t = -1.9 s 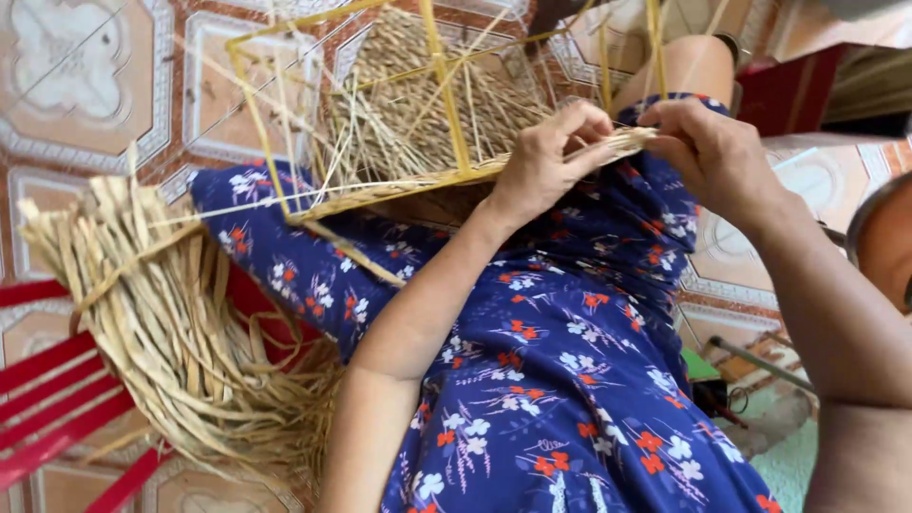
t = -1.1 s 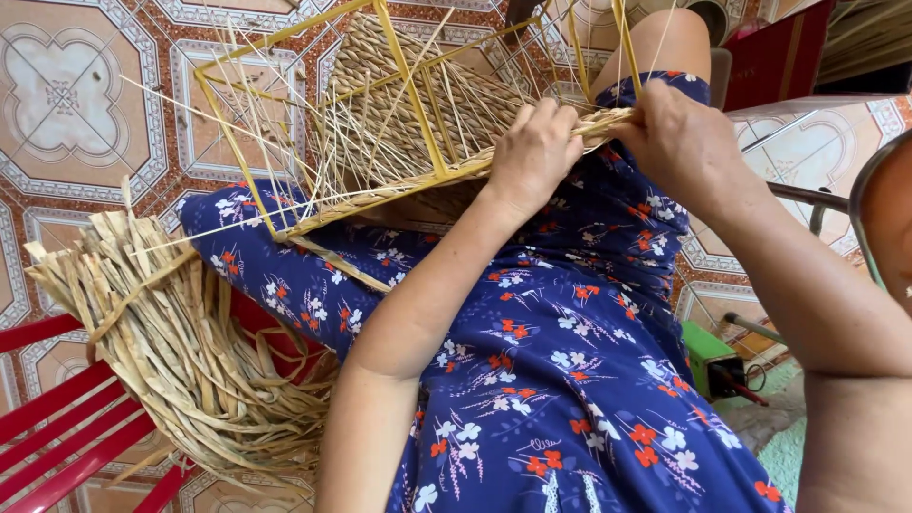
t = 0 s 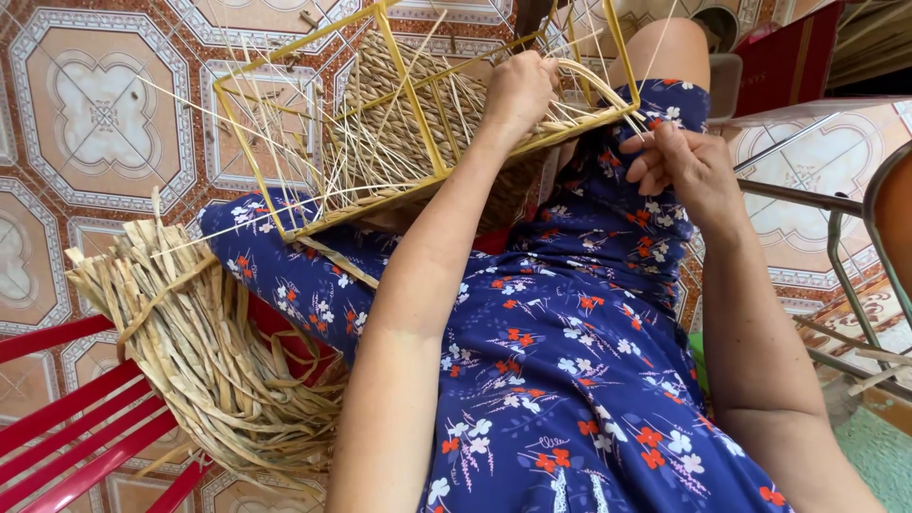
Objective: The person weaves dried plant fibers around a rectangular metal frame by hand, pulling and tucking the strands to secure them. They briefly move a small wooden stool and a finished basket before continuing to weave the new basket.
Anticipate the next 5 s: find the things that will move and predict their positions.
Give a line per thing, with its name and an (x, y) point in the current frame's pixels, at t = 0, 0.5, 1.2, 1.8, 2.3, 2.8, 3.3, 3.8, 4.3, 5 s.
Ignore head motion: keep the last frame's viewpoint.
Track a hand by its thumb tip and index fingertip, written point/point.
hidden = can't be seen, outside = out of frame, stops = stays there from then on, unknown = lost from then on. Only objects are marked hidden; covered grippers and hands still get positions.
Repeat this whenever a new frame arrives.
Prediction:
partly woven basket on yellow metal frame: (425, 121) (419, 127) (436, 128) (421, 135) (431, 146) (418, 155) (441, 134) (432, 141) (416, 149) (409, 166)
flat dried fiber strand: (342, 264) (342, 264) (342, 264) (342, 264) (342, 264) (342, 264) (342, 264) (342, 264) (342, 264) (395, 314)
long dried fiber strands: (587, 77) (544, 105) hidden hidden hidden hidden hidden hidden hidden hidden
left hand: (552, 57)/(547, 82) (538, 2)/(579, 16) (487, 171)/(481, 162) (338, 235)/(282, 214) (311, 209)/(324, 208) (356, 248)/(339, 217) (249, 249)/(238, 229) (304, 269)/(285, 248) (312, 292)/(296, 278) (322, 283)/(312, 268)
right hand: (665, 121)/(630, 147) (626, 144)/(615, 149) (645, 90)/(634, 87) unknown

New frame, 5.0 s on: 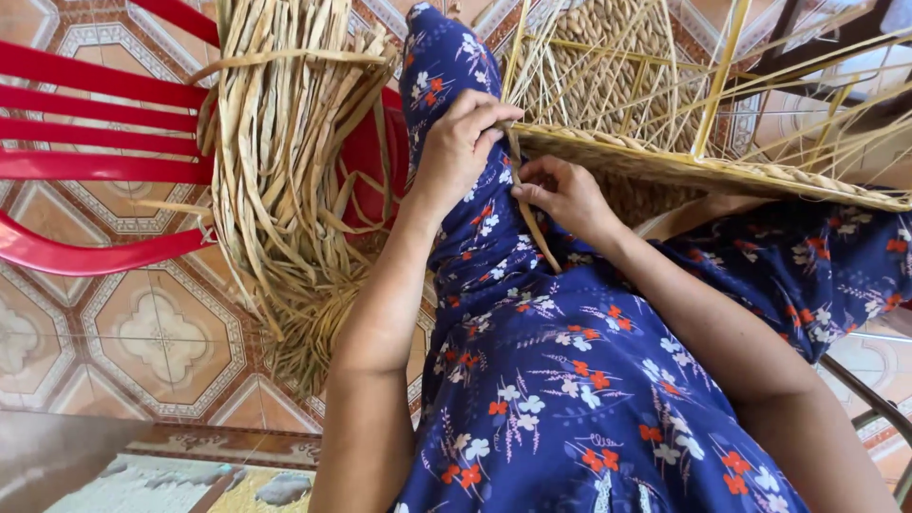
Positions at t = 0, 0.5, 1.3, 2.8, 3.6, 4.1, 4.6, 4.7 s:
partly woven basket on yellow metal frame: (677, 97) (667, 91) (642, 88) (649, 88) (646, 82) (646, 82) (652, 84) (657, 84)
flat dried fiber strand: (530, 214) (541, 198) (542, 215) (518, 143) (425, 78) (390, 70) (464, 59) (474, 60)
left hand: (501, 133)/(518, 111) (493, 126)/(492, 91) (503, 104)/(499, 101) (500, 103)/(480, 88) (406, 70)/(424, 76) (385, 57)/(408, 38) (493, 80)/(488, 79) (495, 77)/(482, 76)
right hand: (517, 191)/(523, 179) (560, 216)/(555, 211) (523, 165)/(510, 165) (563, 165)/(549, 175) (582, 181)/(572, 174) (576, 187)/(565, 181) (554, 163)/(539, 156) (550, 149)/(537, 138)

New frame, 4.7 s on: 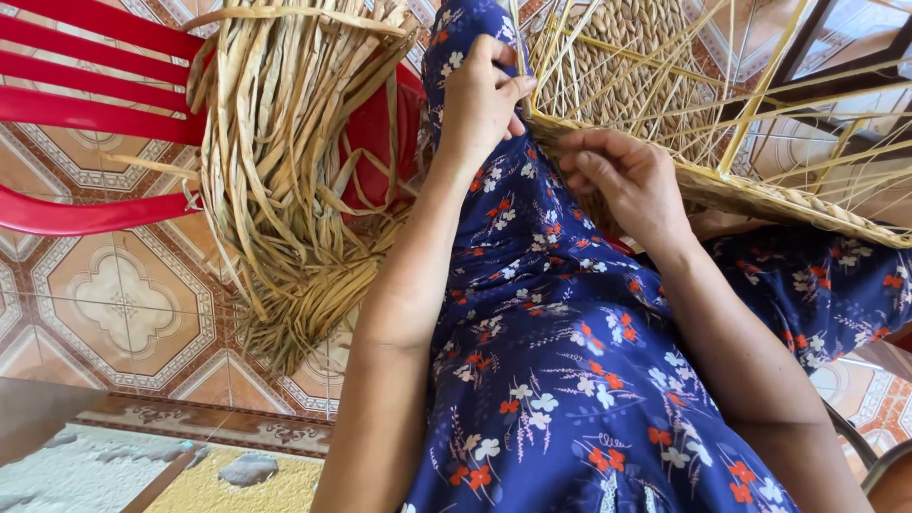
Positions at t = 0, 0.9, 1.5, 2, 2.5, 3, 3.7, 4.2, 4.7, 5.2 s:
partly woven basket on yellow metal frame: (691, 100) (697, 103) (709, 106) (710, 106) (703, 115) (706, 114) (690, 113) (683, 112) (686, 116) (689, 120)
flat dried fiber strand: (520, 54) (556, 55) (553, 66) (525, 45) (545, 55) (550, 51) (533, 185) (529, 217) (550, 59) (559, 66)
left hand: (531, 74)/(517, 71) (516, 99)/(536, 82) (530, 125)/(515, 58) (533, 122)/(515, 60) (537, 121)/(520, 56) (534, 124)/(519, 73) (512, 184)/(515, 178) (516, 117)/(519, 99) (535, 102)/(526, 104) (536, 96)/(538, 106)
right hand: (582, 154)/(569, 142) (552, 98)/(559, 90) (600, 57)/(589, 49) (530, 25)/(548, 18) (552, 59)/(550, 62) (547, 106)/(546, 92) (541, 158)/(534, 175) (525, 224)/(530, 245) (589, 135)/(580, 113) (595, 72)/(562, 44)

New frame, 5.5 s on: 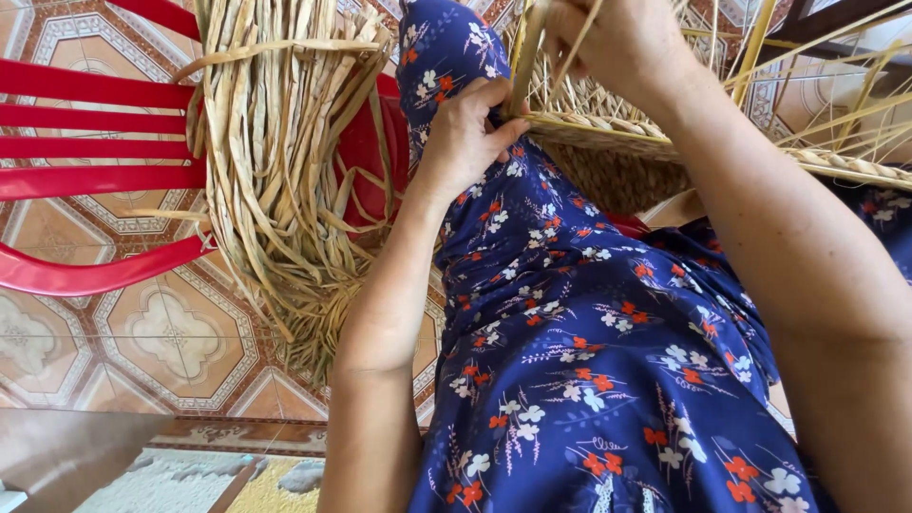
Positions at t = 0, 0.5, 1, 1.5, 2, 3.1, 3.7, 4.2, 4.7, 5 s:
flat dried fiber strand: (527, 54) (545, 60) (539, 82) (540, 93) (529, 200) (549, 54) (555, 65) (547, 69) (538, 69) (546, 74)
left hand: (528, 124)/(519, 110) (528, 120)/(512, 95) (525, 108)/(528, 101) (520, 104)/(514, 102) (522, 112)/(527, 109) (526, 111)/(536, 109) (547, 124)/(532, 113) (540, 125)/(525, 87) (530, 107)/(525, 117) (533, 104)/(527, 116)
right hand: (548, 13)/(552, 41) (544, 44)/(542, 45) (556, 88)/(560, 70) (530, 165)/(530, 159) (538, 163)/(536, 177) (568, 53)/(554, 30) (566, 64)/(567, 63) (557, 80)/(563, 77) (579, 112)/(587, 92) (561, 139)/(543, 141)

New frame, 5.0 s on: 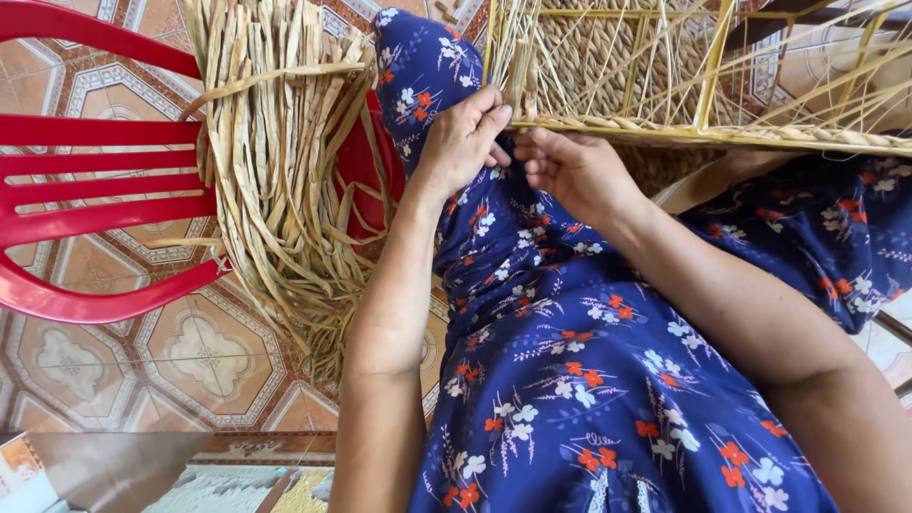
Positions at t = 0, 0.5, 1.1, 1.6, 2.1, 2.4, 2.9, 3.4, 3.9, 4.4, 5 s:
flat dried fiber strand: (519, 78) (536, 177) (548, 196) (496, 46) (527, 74) (523, 79) (536, 89) (531, 98) (539, 92) (526, 171) (548, 174)
left hand: (508, 109)/(505, 121) (510, 107)/(507, 120) (507, 101)/(518, 106) (509, 111)/(499, 109) (520, 110)/(523, 103) (525, 132)/(519, 111) (530, 137)/(510, 115) (521, 133)/(515, 112) (518, 111)/(521, 116) (524, 110)/(513, 113) (528, 137)/(544, 118)
right hand: (540, 140)/(524, 143) (554, 231)/(548, 234) (543, 187)/(547, 215) (558, 116)/(541, 145) (549, 60)/(520, 45) (536, 57)/(540, 63) (545, 74)/(543, 74) (530, 115)/(528, 93) (544, 153)/(531, 158) (523, 212)/(519, 230) (548, 163)/(528, 188)

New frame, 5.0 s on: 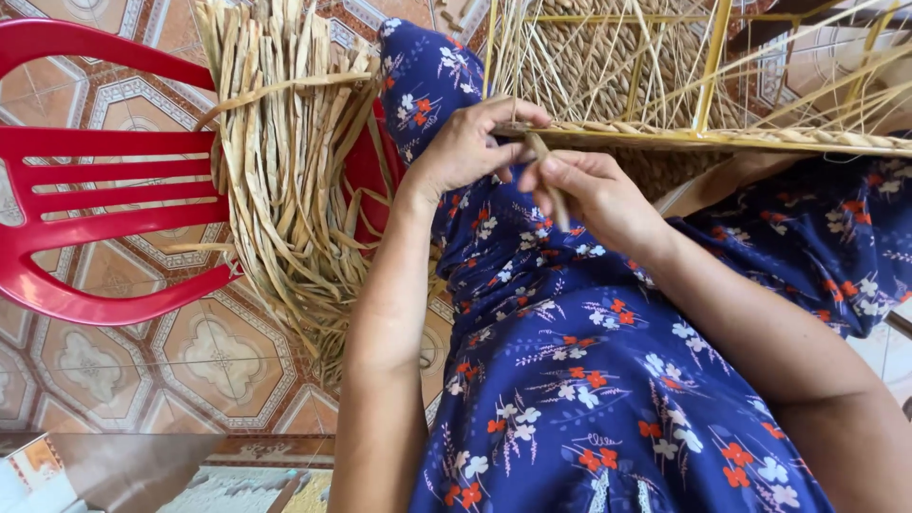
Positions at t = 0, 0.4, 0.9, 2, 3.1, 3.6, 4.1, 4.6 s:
flat dried fiber strand: (550, 178) (528, 62) (532, 88) (529, 97) (542, 111) (568, 162) (534, 156) (528, 64)
left hand: (530, 142)/(545, 123) (528, 111)/(531, 125) (524, 104)/(531, 108) (539, 128)/(524, 111) (529, 107)/(531, 118) (529, 109)/(531, 109) (510, 96)/(523, 108) (527, 105)/(524, 97)
right hand: (550, 167)/(531, 192) (576, 119)/(548, 99) (557, 96)/(543, 86) (554, 99)/(544, 78) (555, 146)/(549, 160) (592, 193)/(587, 205) (530, 180)/(542, 213) (580, 81)/(559, 65)

